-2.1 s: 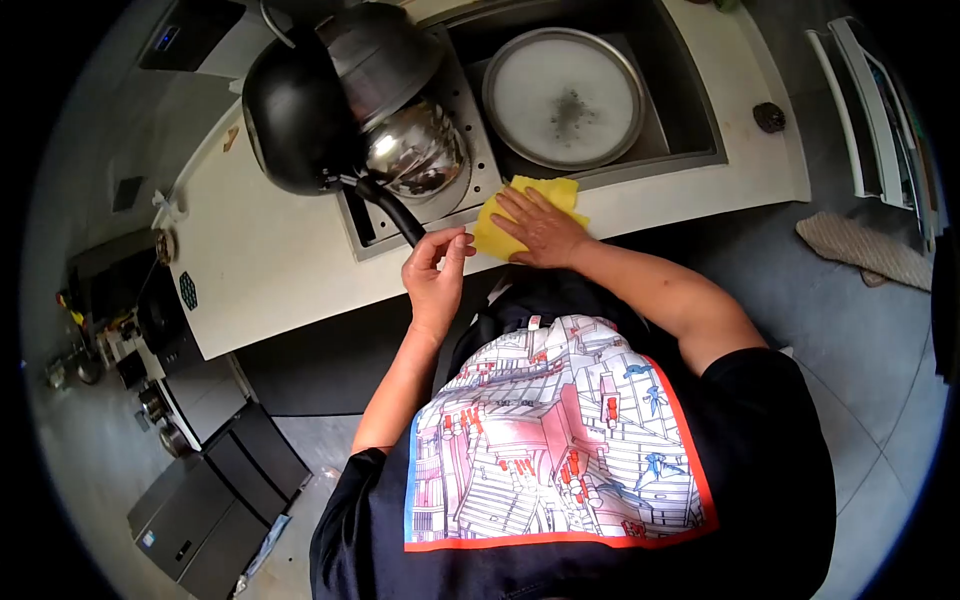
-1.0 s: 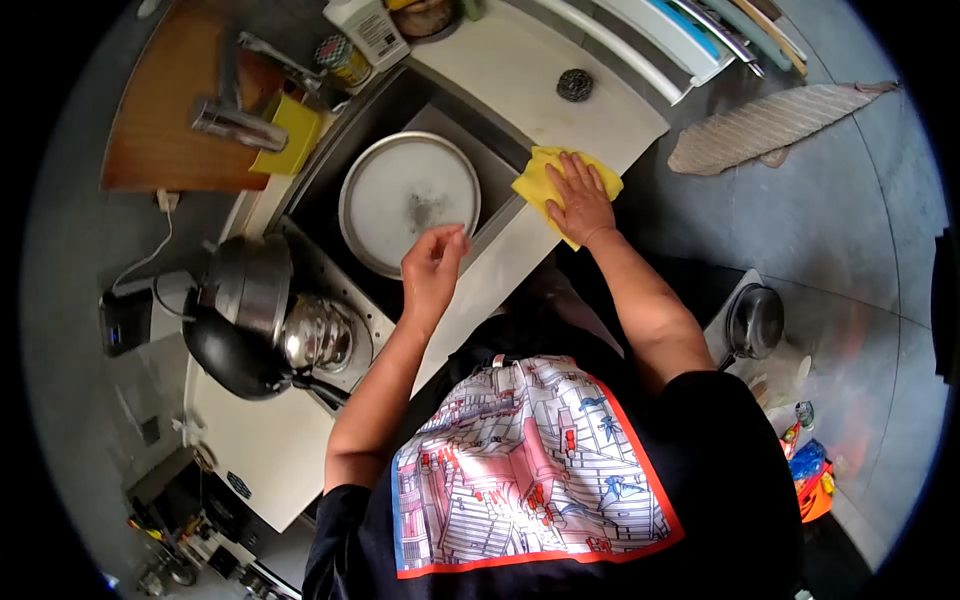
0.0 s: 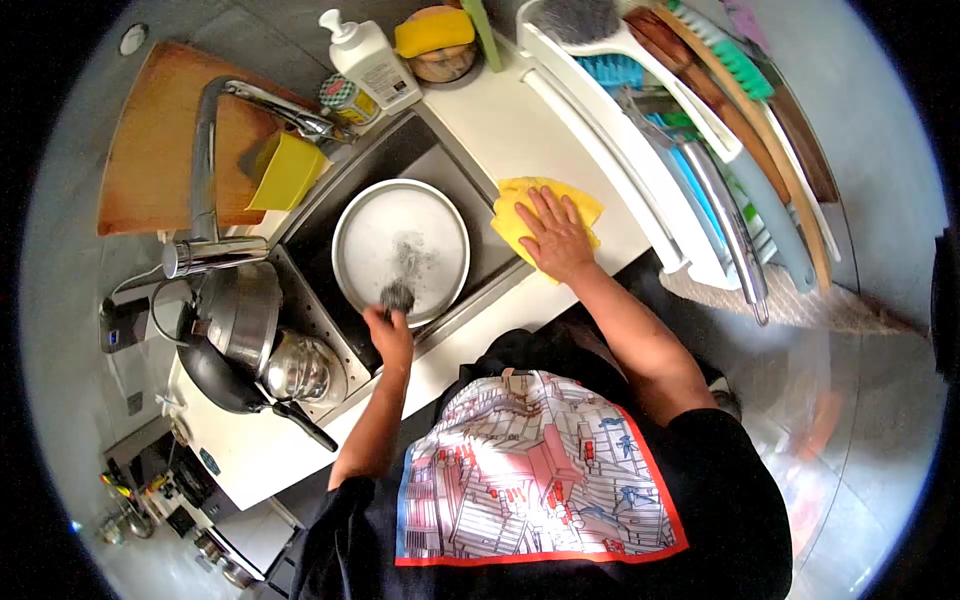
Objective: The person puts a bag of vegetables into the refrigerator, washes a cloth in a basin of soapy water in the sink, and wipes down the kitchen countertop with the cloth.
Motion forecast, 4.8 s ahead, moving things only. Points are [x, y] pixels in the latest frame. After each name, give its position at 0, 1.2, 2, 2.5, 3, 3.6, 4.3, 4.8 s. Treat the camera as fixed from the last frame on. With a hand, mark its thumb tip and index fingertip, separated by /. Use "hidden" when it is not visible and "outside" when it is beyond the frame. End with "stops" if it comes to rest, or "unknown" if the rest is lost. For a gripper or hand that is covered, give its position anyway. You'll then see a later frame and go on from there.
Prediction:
yellow cloth: [543, 219] [534, 109] [603, 169] [591, 182] [601, 261] [648, 228] [632, 216] [586, 121]
steel wool scrubber: [396, 297] [406, 335] [413, 335] [413, 337] [414, 337] [421, 336] [417, 339] [407, 337]
left hand: [397, 306]/[385, 301] [411, 344]/[395, 343] stops
right hand: [524, 236]/[522, 201] [510, 107]/[521, 79] [583, 181]/[592, 145] [567, 188]/[584, 156] [588, 275]/[585, 241] [628, 229]/[651, 200] [616, 225]/[620, 195] [580, 121]/[577, 103]

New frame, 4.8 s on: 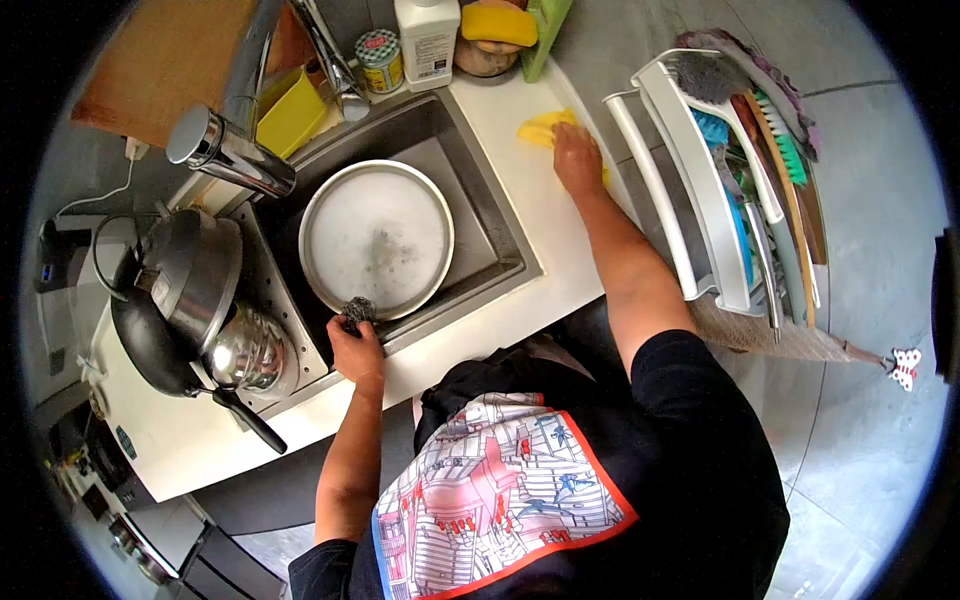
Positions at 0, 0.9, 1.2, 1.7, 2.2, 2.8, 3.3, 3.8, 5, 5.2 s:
yellow cloth: [561, 139] [639, 245] [644, 256] [602, 247] [555, 128] [543, 170] [552, 176] [563, 202] [487, 294] [456, 302]
steel wool scrubber: [357, 313] [372, 322] [370, 324] [373, 318] [368, 314] [365, 318] [365, 321] [437, 236] [596, 91] [596, 91]
left hand: [360, 321]/[343, 317] [366, 319]/[348, 314] [367, 316]/[349, 311] [365, 317]/[347, 311] [364, 322]/[345, 318] [363, 322]/[345, 317] [360, 319]/[342, 314] [417, 235]/[399, 219] [378, 403]/[380, 397] [381, 411]/[381, 405]
right hand: [556, 138]/[557, 122] [633, 253]/[632, 231] [634, 255]/[633, 236] [590, 249]/[601, 229] [540, 128]/[545, 111] [531, 173]/[532, 155] [535, 182]/[532, 164] [545, 211]/[556, 184] [472, 328]/[454, 299] [454, 333]/[428, 311]

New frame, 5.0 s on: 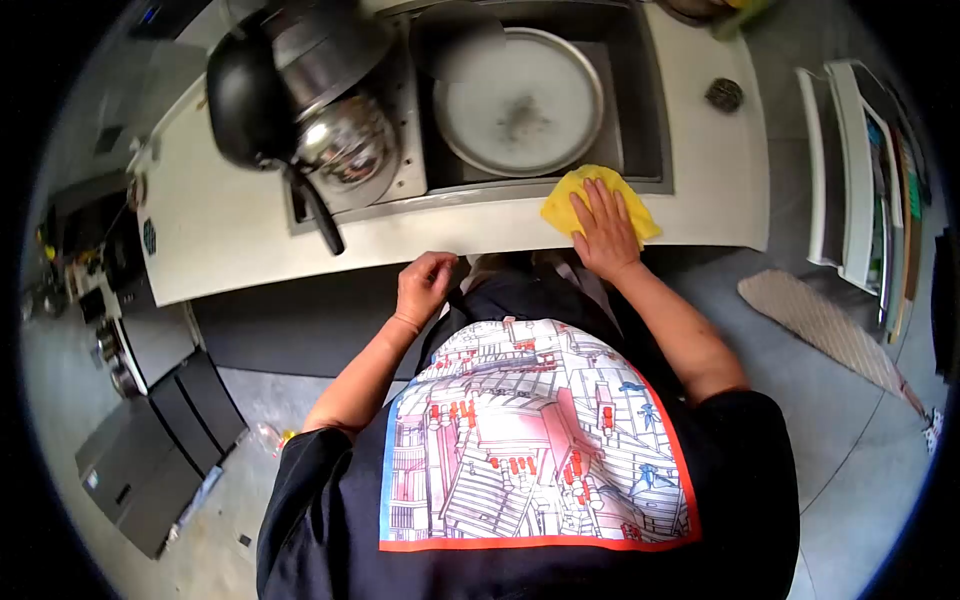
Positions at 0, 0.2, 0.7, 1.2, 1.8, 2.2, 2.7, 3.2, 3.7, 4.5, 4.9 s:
yellow cloth: [598, 207] [565, 200] [459, 201] [407, 190] [388, 185] [370, 145] [342, 136] [419, 195] [671, 130] [586, 52] [588, 81]
left hand: [435, 265]/[440, 260] [429, 280]/[432, 273] [425, 339]/[423, 335] [428, 327]/[428, 323] [448, 342]/[449, 338] [470, 358]/[471, 354] [500, 372]/[499, 368] [413, 336]/[416, 333] [430, 220]/[429, 207] [554, 90]/[558, 96] [545, 77]/[564, 88]
right hand: [567, 234]/[564, 196] [548, 231]/[533, 195] [453, 232]/[427, 205] [405, 218]/[376, 195] [383, 218]/[361, 187] [345, 169]/[338, 131] [321, 172]/[310, 130] [430, 221]/[392, 204] [655, 120]/[651, 96] [566, 72]/[573, 54] [592, 80]/[585, 78]

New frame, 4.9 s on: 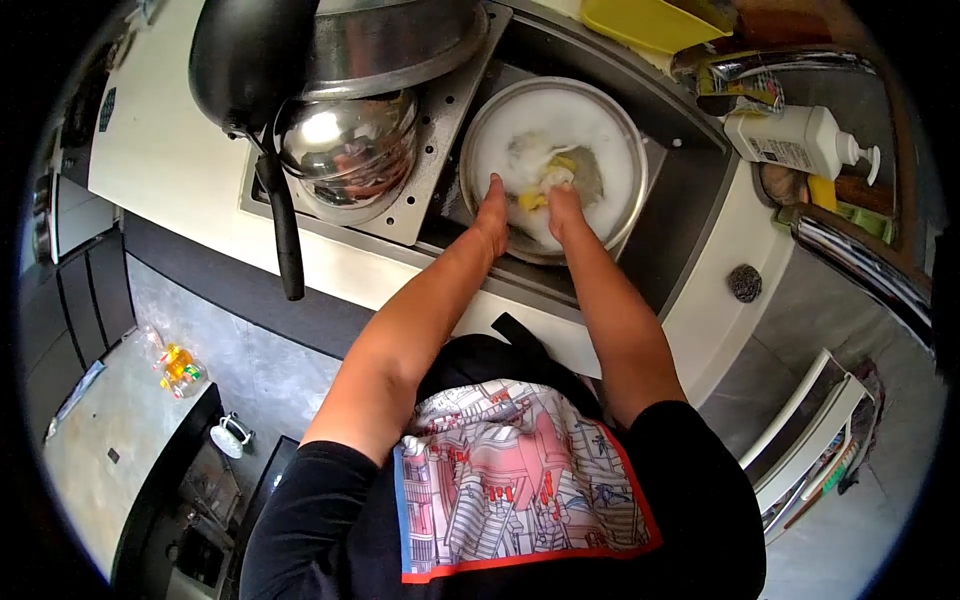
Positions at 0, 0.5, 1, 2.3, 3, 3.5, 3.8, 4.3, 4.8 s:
yellow cloth: [546, 181] [514, 200] [545, 169] [536, 175] [511, 192] [549, 210] [547, 218] [541, 201] [578, 227]
left hand: [495, 168]/[514, 180] [504, 177]/[524, 182] [483, 151]/[505, 158] [485, 152]/[514, 157] [518, 176]/[530, 181] [546, 190]/[566, 203] [564, 231]/[563, 229] [556, 203]/[559, 217] [585, 218]/[583, 238]
right hand: [551, 184]/[547, 175] [476, 214]/[491, 216] [576, 171]/[594, 157] [567, 160]/[571, 161] [521, 236]/[528, 221] [550, 173]/[538, 156] [535, 183]/[529, 181] [566, 149]/[538, 141] [577, 141]/[561, 140]

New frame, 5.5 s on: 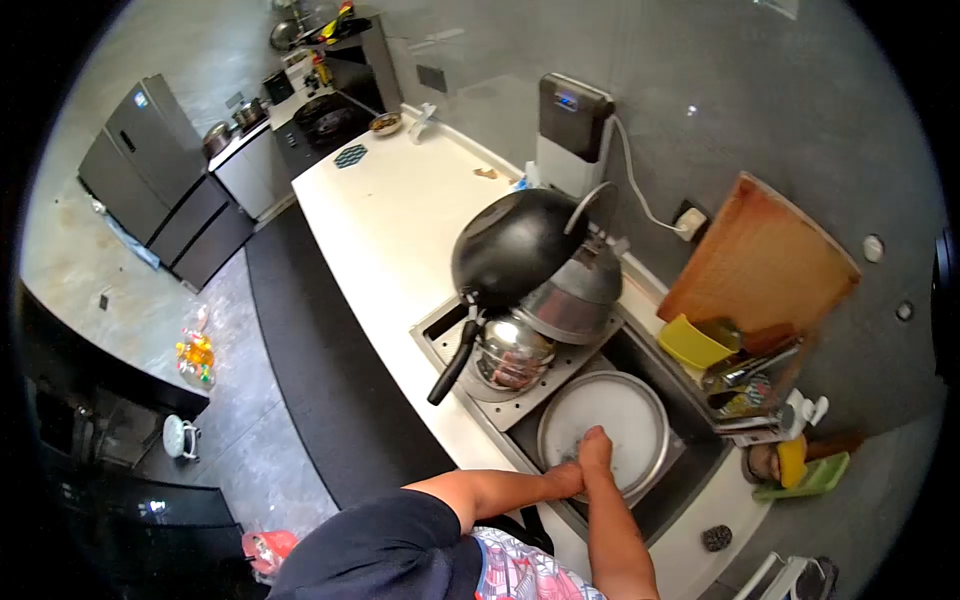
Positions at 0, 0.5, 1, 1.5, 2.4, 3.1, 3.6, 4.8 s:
yellow cloth: [611, 468] [610, 475] [415, 374] [311, 370] [336, 294] [402, 309] [410, 298] [361, 270]
left hand: [590, 479]/[589, 476] [606, 490]/[600, 475] [396, 342]/[407, 337] [300, 378]/[309, 369] [304, 311]/[302, 310] [281, 390]/[282, 392] [265, 353]/[267, 355] [313, 245]/[316, 250]
right hand: [588, 433]/[587, 433] [617, 469]/[603, 463] [441, 454]/[453, 423] [320, 368]/[329, 362] [365, 333]/[359, 325] [386, 309]/[413, 288] [399, 297]/[423, 279] [347, 272]/[368, 256]

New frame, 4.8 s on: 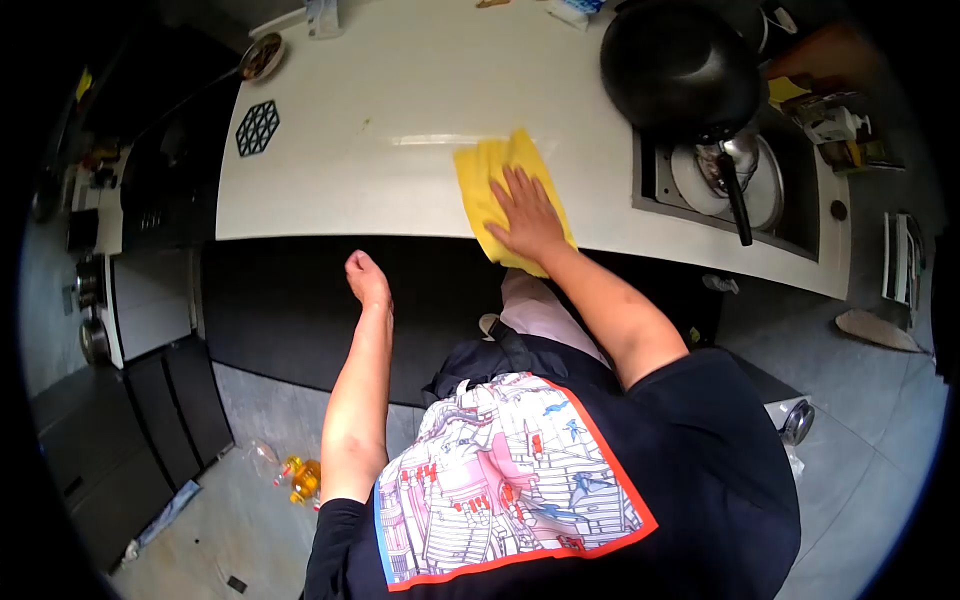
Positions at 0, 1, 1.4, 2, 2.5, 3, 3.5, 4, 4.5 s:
yellow cloth: [511, 198] [572, 132] [570, 132] [569, 127] [569, 129] [569, 126] [571, 128] [573, 127] [577, 123]
blue and white plastic packet: [578, 9] [578, 9] [578, 9] outside outside outside stops
larger piece of ginger: [492, 3] [492, 3] [492, 3] [492, 3] [492, 3] outside outside outside outside
left hand: [362, 248]/[364, 251] [408, 172]/[402, 174] [516, 46]/[514, 34] outside [350, 6]/[346, 10] outside outside [489, 27]/[495, 20] [578, 147]/[584, 126]
right hand: [491, 218]/[498, 176] [554, 136]/[563, 105] [556, 136]/[564, 105] [555, 137]/[562, 105] [557, 140]/[561, 105] [557, 139]/[563, 105] [557, 139]/[564, 106] [559, 135]/[567, 106] [707, 151]/[733, 145]

